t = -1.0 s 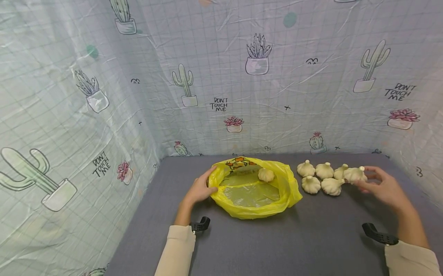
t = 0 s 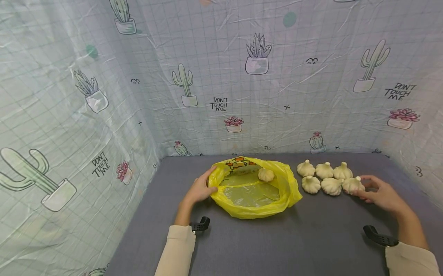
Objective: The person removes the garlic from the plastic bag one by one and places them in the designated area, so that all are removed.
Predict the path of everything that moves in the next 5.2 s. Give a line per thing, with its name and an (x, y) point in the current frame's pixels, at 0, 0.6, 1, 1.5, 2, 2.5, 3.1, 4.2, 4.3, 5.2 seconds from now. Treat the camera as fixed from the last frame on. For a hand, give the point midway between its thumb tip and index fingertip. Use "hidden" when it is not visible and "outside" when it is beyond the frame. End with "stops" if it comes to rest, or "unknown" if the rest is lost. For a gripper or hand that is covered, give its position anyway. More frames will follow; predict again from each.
white garlic bulb: (266, 175) (266, 175) (266, 175) (266, 175) (266, 175) (266, 175) (266, 175) (264, 172) (263, 172) (256, 174)
right hand: (357, 186) (357, 186) (356, 185) (356, 185) (354, 173) (319, 168) (270, 189) (259, 173) (260, 172) (254, 174)

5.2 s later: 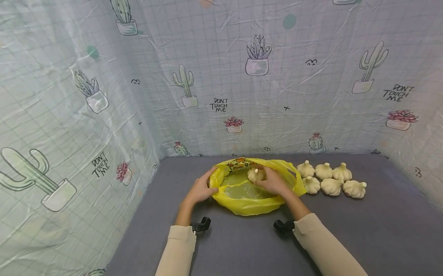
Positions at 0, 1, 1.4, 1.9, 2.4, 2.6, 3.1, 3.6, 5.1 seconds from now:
white garlic bulb: (256, 175) (253, 184) (254, 184) (255, 184) (258, 185) (260, 185) (267, 185) (279, 183) (319, 192)
right hand: (254, 175) (250, 184) (251, 184) (252, 185) (254, 187) (257, 186) (265, 185) (277, 184) (317, 190)

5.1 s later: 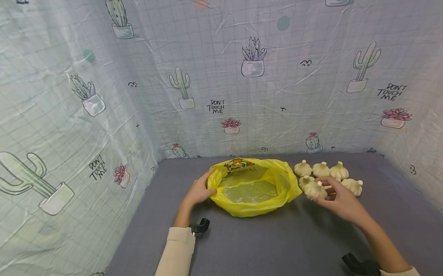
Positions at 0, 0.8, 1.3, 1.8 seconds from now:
white garlic bulb: (316, 191) (313, 199) stops
right hand: (313, 189) (311, 198) stops

